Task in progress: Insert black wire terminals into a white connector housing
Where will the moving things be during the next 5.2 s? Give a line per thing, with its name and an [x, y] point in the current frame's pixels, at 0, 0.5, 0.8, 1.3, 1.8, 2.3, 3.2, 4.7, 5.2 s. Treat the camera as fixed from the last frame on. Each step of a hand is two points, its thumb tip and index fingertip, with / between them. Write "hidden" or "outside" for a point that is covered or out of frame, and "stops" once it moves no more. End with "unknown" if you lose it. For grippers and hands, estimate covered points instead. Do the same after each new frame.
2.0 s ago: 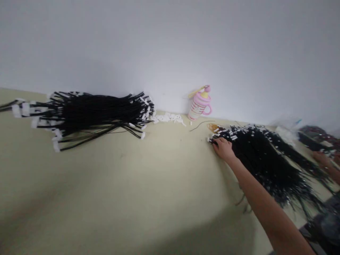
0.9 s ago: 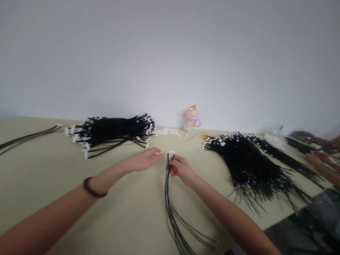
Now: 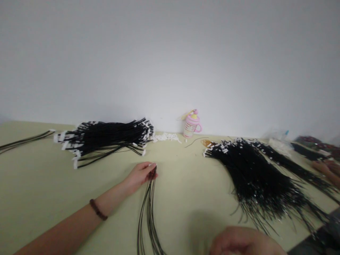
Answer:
black wire bundle with white plug: [148, 212] [151, 184] [152, 176] [155, 184] [157, 190] [158, 185] [157, 193] [162, 202] [164, 198]
white connector housing: hidden hidden hidden [163, 164] [164, 168] [164, 167] [163, 171] [162, 167] [160, 165]
left hand: [158, 165]/[155, 170] [154, 162]/[155, 167] [155, 161]/[155, 166] [158, 169]/[159, 173] [159, 169]/[160, 175] [160, 170]/[161, 176] [162, 171]/[161, 176] [159, 169]/[160, 172] [157, 166]/[157, 170]
right hand: outside [170, 141]/[173, 140] [172, 141]/[171, 139] [165, 164]/[166, 164] [167, 166]/[167, 165] [165, 165]/[166, 166] [166, 163]/[165, 169] [158, 175]/[156, 177] [179, 157]/[179, 159]

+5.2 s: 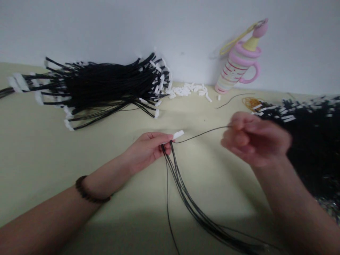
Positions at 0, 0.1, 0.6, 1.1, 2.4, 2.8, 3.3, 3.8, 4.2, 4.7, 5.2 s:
black wire bundle with white plug: [186, 200] [185, 199] [176, 192] [173, 187] [172, 192] [171, 192] [171, 196] [172, 205] [171, 187] [172, 243] [175, 226]
white connector housing: [178, 135] [177, 134] [175, 138] [175, 140] [173, 140] [172, 140] [173, 143] [173, 143] [163, 128] [183, 165] [178, 150]
left hand: [174, 136]/[174, 142] [174, 137]/[175, 141] [172, 139]/[171, 145] [171, 140]/[171, 147] [171, 140]/[169, 148] [171, 140]/[167, 149] [172, 145]/[170, 150] [171, 144]/[167, 151] [163, 131]/[160, 136] [179, 166]/[172, 174] [175, 154]/[172, 159]

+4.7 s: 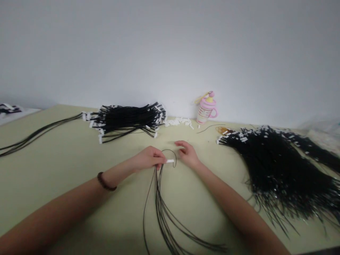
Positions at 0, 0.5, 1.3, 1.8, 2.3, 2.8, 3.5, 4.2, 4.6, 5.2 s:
black wire bundle with white plug: [160, 209] [164, 208] [161, 205] [165, 204] [165, 205] [164, 205] [163, 204] [158, 206] [159, 209] [167, 210]
white connector housing: [170, 161] [168, 154] [166, 155] [166, 154] [167, 155] [168, 156] [169, 156] [168, 163] [167, 154] [168, 152]
left hand: [168, 160]/[164, 167] [166, 156]/[164, 161] [166, 155]/[163, 160] [166, 155]/[162, 159] [164, 157]/[162, 161] [164, 158]/[162, 161] [165, 159]/[162, 163] [163, 163]/[161, 167] [165, 155]/[162, 161] [166, 154]/[163, 159]
right hand: [177, 150]/[175, 144] [163, 166]/[164, 172] [250, 150]/[243, 149] [173, 157]/[173, 163] [173, 159]/[173, 165] [173, 158]/[172, 163] [173, 158]/[172, 164] [180, 151]/[178, 148] [174, 157]/[174, 159] [165, 162]/[164, 167]

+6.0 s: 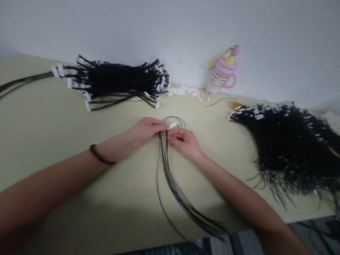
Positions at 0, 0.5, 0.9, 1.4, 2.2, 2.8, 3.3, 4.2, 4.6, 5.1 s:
black wire bundle with white plug: [172, 183] [171, 183] [172, 182] [170, 178] [173, 170] [171, 172] [170, 171] [166, 175] stops
left hand: [169, 128]/[166, 134] [171, 129]/[169, 135] [169, 128]/[165, 135] [169, 127]/[165, 133] [168, 124]/[163, 127] [166, 125]/[163, 128] [166, 126]/[163, 128] [168, 131]/[164, 136] stops
right hand: [167, 138]/[168, 137] [168, 138]/[167, 142] [169, 139]/[170, 140] [166, 138]/[164, 140] [259, 96]/[244, 87] [185, 130]/[185, 138] [179, 136]/[178, 143] [178, 136]/[178, 140] [177, 135]/[174, 140] [177, 135]/[173, 140]

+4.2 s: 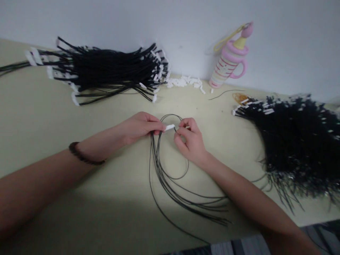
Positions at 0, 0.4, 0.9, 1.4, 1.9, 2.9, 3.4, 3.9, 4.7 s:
black wire bundle with white plug: [164, 178] [163, 179] [163, 180] [163, 180] [162, 170] [165, 183] [162, 182] [161, 176] [159, 174]
white connector housing: [170, 127] [171, 128] [170, 127] [171, 128] [162, 104] [170, 125] [167, 121] stops
left hand: [166, 129]/[161, 134] [166, 130]/[160, 136] [166, 130]/[160, 135] [166, 130]/[160, 136] [157, 111]/[151, 117] [167, 127]/[163, 134] [165, 124]/[161, 130] [162, 122]/[160, 126] [162, 123]/[157, 128]
right hand: [177, 135]/[177, 139] [177, 134]/[173, 139] [176, 133]/[172, 139] [177, 132]/[172, 138] [178, 129]/[176, 127] [164, 137]/[163, 144] [268, 82]/[253, 83] [196, 119]/[196, 129] [182, 134]/[186, 142]

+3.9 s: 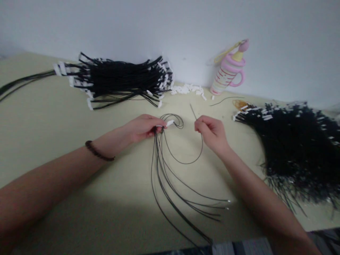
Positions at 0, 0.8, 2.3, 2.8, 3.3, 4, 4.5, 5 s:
black wire bundle with white plug: [166, 176] [164, 174] [161, 184] [157, 183] [171, 183] [172, 178] [169, 174] [169, 176]
white connector housing: [169, 123] [170, 124] [174, 135] [166, 129] [172, 122] [170, 122] [169, 123] [170, 125]
left hand: [167, 126]/[164, 129] [166, 126]/[162, 130] [170, 137]/[170, 141] [161, 130]/[155, 130] [169, 125]/[167, 132] [168, 124]/[164, 130] [167, 125]/[164, 130] [167, 129]/[164, 133]
right hand: [198, 123]/[198, 132] [185, 137]/[189, 145] [179, 140]/[177, 146] [185, 130]/[181, 128] [172, 138]/[172, 140] [206, 119]/[199, 110] [229, 101]/[225, 103] [175, 130]/[176, 136]

